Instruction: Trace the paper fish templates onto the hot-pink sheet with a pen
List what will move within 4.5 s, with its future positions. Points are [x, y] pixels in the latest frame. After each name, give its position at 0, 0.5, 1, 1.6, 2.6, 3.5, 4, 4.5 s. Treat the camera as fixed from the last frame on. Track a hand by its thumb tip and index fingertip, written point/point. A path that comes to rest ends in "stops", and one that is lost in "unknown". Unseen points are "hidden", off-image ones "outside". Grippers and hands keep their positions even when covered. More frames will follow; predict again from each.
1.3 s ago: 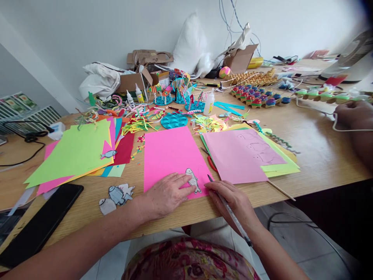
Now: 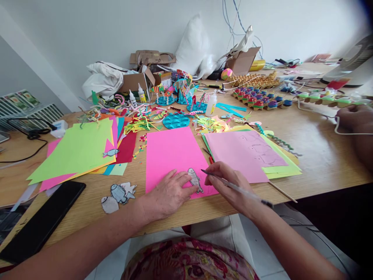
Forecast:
clear ballpoint pen with black cap: [236, 187] [210, 169] [208, 169] [207, 169] [212, 177] [207, 164] stops
left hand: [189, 194]/[199, 189] [187, 195]/[196, 189] [187, 196]/[197, 190] [188, 196]/[195, 189] [189, 198]/[197, 189] [198, 204]/[201, 188] stops
right hand: [210, 177]/[206, 175] [196, 178]/[193, 178] [194, 179]/[192, 179] [193, 178]/[191, 179] [195, 174]/[194, 175] stops

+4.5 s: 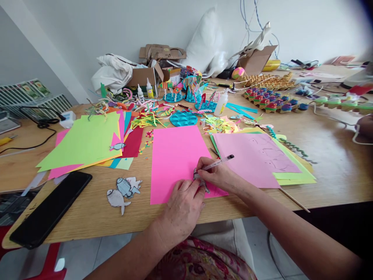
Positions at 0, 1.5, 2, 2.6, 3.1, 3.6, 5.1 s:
clear ballpoint pen with black cap: [214, 164] [214, 158] [215, 158] [216, 161] [220, 164] [226, 172] [232, 180]
left hand: [204, 202]/[206, 189] [202, 190]/[203, 190] stops
right hand: [200, 174]/[199, 174] [201, 167]/[200, 168] [203, 166]/[201, 166] [204, 168]/[203, 167] [206, 170]/[206, 171] [210, 176]/[210, 178] [214, 181]/[214, 185]

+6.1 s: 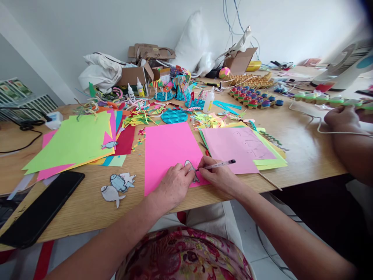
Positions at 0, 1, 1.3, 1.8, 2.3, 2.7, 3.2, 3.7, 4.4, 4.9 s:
clear ballpoint pen with black cap: [216, 166] [219, 175] [221, 179] [223, 180] [224, 181] [223, 179] [221, 178] stops
right hand: [202, 170]/[201, 172] [203, 177]/[203, 180] [205, 179]/[204, 184] [206, 181]/[206, 184] [207, 182]/[206, 185] [207, 183]/[206, 185] [206, 182]/[205, 185] [203, 180]/[204, 183] [202, 183]/[202, 186] [202, 183]/[202, 186]

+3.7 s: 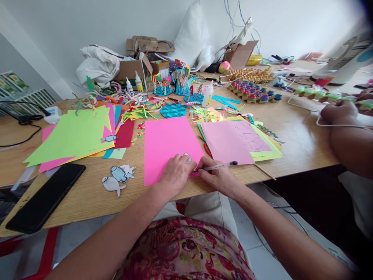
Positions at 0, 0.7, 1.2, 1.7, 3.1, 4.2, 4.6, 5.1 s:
clear ballpoint pen with black cap: [215, 167] [216, 169] [216, 169] [216, 169] [212, 161] [206, 157] [204, 158] [204, 156]
left hand: [192, 168]/[191, 168] [193, 169]/[191, 169] [193, 169]/[192, 169] [193, 169]/[192, 169] [187, 162]/[190, 167] [183, 158]/[187, 165] [183, 158]/[185, 164] [184, 158]/[185, 163]
right hand: [201, 170]/[202, 173] [200, 173]/[200, 176] [199, 173]/[199, 176] [198, 173]/[199, 176] [197, 168]/[196, 170] [190, 163]/[190, 165] stops

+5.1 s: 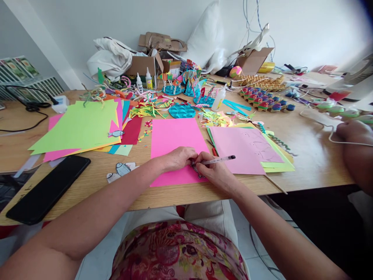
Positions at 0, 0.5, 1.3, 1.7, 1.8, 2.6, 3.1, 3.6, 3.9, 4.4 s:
clear ballpoint pen with black cap: [214, 161] [215, 163] [216, 164] [217, 163] [215, 163] [215, 163] [247, 177] [239, 189] stops
slim paper fish template: [194, 166] [194, 165] [193, 165] [193, 166] [193, 166] [193, 165] [197, 168] [198, 165] [200, 166] [169, 148]
left hand: [191, 162]/[192, 167] [191, 162]/[193, 167] [190, 162]/[193, 167] [191, 162]/[193, 167] [190, 162]/[192, 167] [190, 162]/[192, 167] [193, 163]/[197, 167] [195, 165]/[200, 163] [197, 167]/[198, 163] [158, 147]/[170, 151]
right hand: [198, 166]/[197, 166] [198, 166]/[197, 168] [198, 167]/[197, 169] [198, 166]/[198, 168] [198, 166]/[197, 168] [198, 167]/[197, 169] [219, 164]/[216, 164] [218, 172]/[213, 171] stops

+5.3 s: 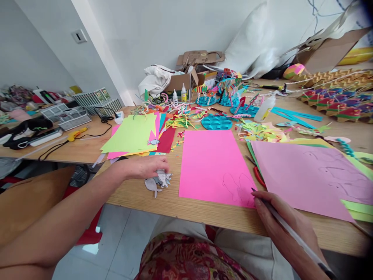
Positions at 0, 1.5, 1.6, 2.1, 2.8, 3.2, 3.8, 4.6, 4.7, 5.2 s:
clear ballpoint pen with black cap: [290, 231] [293, 232] [301, 236] [254, 225] [237, 222] [227, 217] [225, 216] [227, 218] [227, 219] [227, 222]
slim paper fish template: [161, 178] [153, 184] [153, 184] hidden hidden hidden hidden hidden hidden hidden
white wide-finned paper fish template: [167, 178] [172, 157] [184, 160] [220, 187] [217, 186] [216, 183] stops
left hand: [159, 173]/[167, 178] [175, 154]/[177, 157] [185, 155]/[192, 159] [219, 178]/[236, 183] [208, 175]/[217, 185] [205, 189]/[218, 190] [206, 189]/[219, 191] [204, 191]/[217, 191] stops
right hand: [257, 201]/[253, 197] [258, 200]/[253, 196] [262, 201]/[255, 196] [237, 198]/[229, 189] [227, 198]/[218, 191] [223, 195]/[217, 192] [223, 196]/[215, 192] [223, 196]/[215, 194] stops

